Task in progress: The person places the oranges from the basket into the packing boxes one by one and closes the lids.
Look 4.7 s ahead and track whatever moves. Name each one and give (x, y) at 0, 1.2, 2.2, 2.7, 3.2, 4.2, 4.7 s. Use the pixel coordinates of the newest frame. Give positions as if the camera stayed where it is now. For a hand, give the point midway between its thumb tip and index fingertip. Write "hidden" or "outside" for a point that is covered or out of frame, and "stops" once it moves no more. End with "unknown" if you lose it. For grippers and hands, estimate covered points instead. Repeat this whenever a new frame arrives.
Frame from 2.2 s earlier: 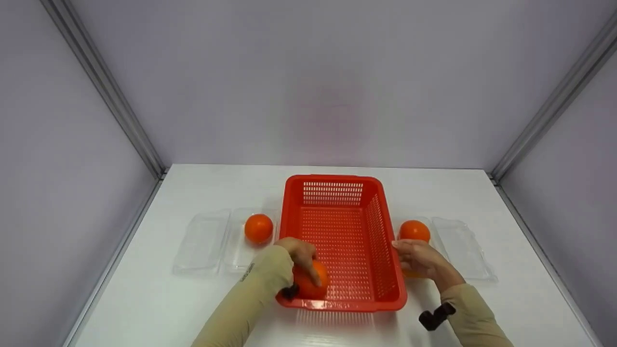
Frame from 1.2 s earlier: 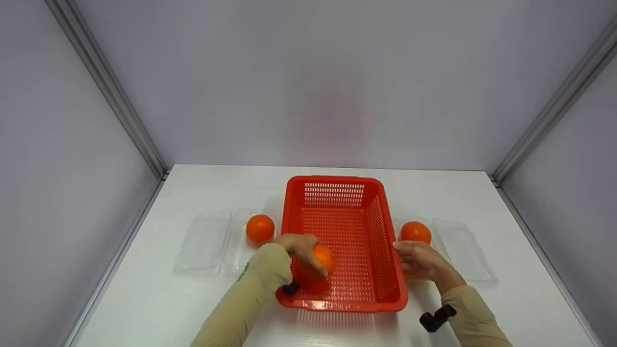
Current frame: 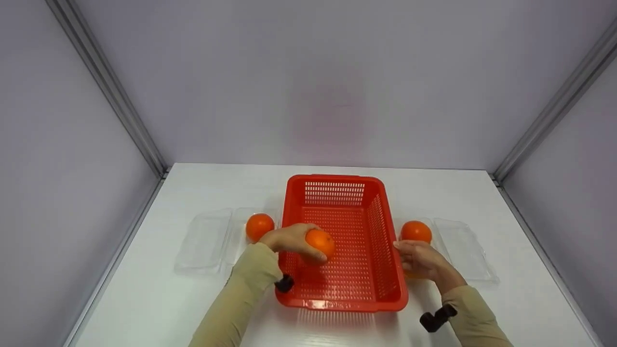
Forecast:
orange: (318, 246) (306, 238) (292, 231) (281, 229) (271, 228) (262, 230) (257, 233)
left hand: (327, 245) (316, 234) (300, 226) (289, 225) (280, 222) (270, 224) (264, 228)

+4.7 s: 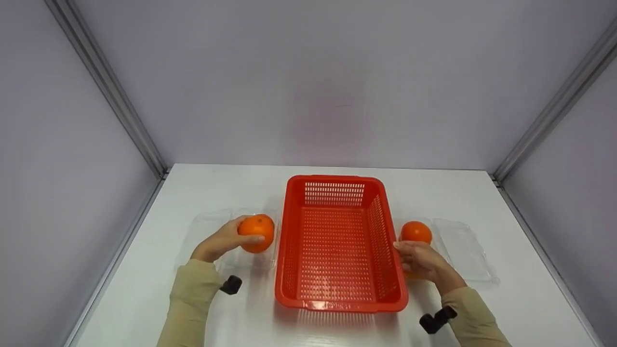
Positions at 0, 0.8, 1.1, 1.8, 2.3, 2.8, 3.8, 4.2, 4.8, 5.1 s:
orange: (256, 233) (248, 237) (246, 239) (241, 241) (244, 244) (247, 247) stops
left hand: (264, 228) (256, 231) (254, 232) (251, 233) (252, 236) (255, 240) stops

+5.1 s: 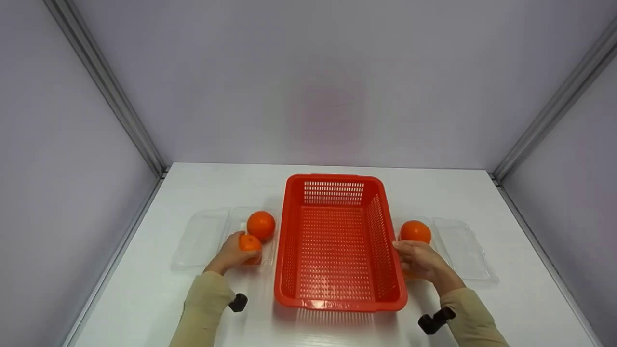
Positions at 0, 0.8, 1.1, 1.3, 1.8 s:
left hand: (256, 242) (253, 239) (253, 238) (253, 235) (249, 229)

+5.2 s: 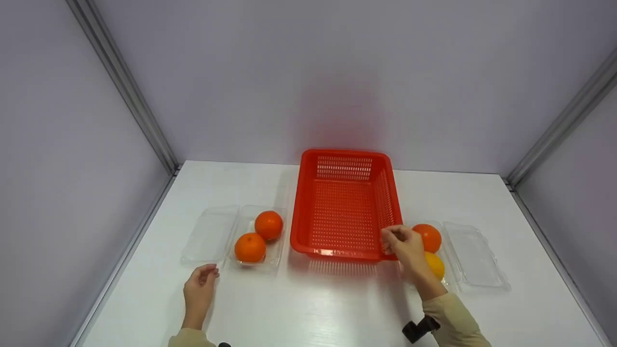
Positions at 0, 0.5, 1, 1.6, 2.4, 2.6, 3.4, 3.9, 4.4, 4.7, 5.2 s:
left hand: (218, 266) (219, 265) (218, 260) (222, 254) (235, 259) (235, 261) (212, 257) (203, 257) stops
right hand: (382, 229) (355, 247) (322, 268) (306, 273) (286, 273) (283, 270) stops

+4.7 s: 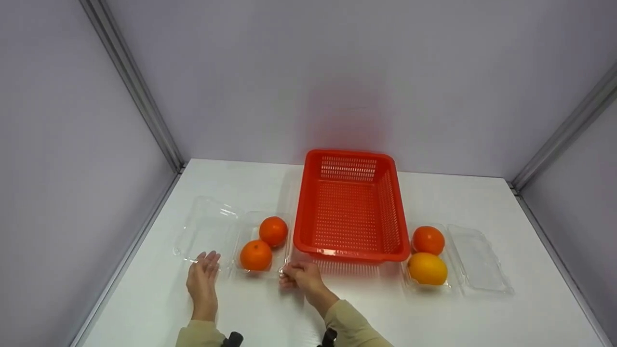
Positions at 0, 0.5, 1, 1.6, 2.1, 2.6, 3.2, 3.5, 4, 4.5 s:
clear plastic clamshell box: (235, 238) (236, 237) (238, 235) (244, 234) (250, 234) (255, 236) (261, 238) (264, 238) stops
left hand: (207, 251) (204, 250) (206, 247) (206, 234) (212, 232) (225, 235) (243, 240) (250, 243) (258, 246) (263, 249)

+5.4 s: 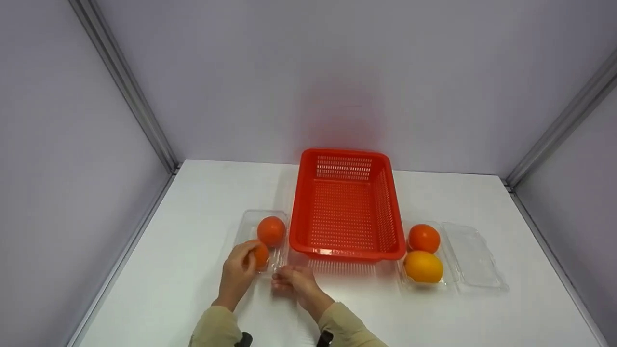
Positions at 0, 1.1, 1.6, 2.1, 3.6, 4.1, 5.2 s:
orange: (254, 255) (247, 249) (246, 246) (240, 242) (240, 239) (247, 233) (248, 232)
orange: (271, 230) (270, 230) (272, 229) (268, 231) (269, 245) stops
left hand: (259, 246) (227, 257) (239, 257) (229, 252) (221, 242) (223, 244) (230, 250)
right hand: (277, 268) (264, 269) (263, 269) (274, 270) (284, 249) stops

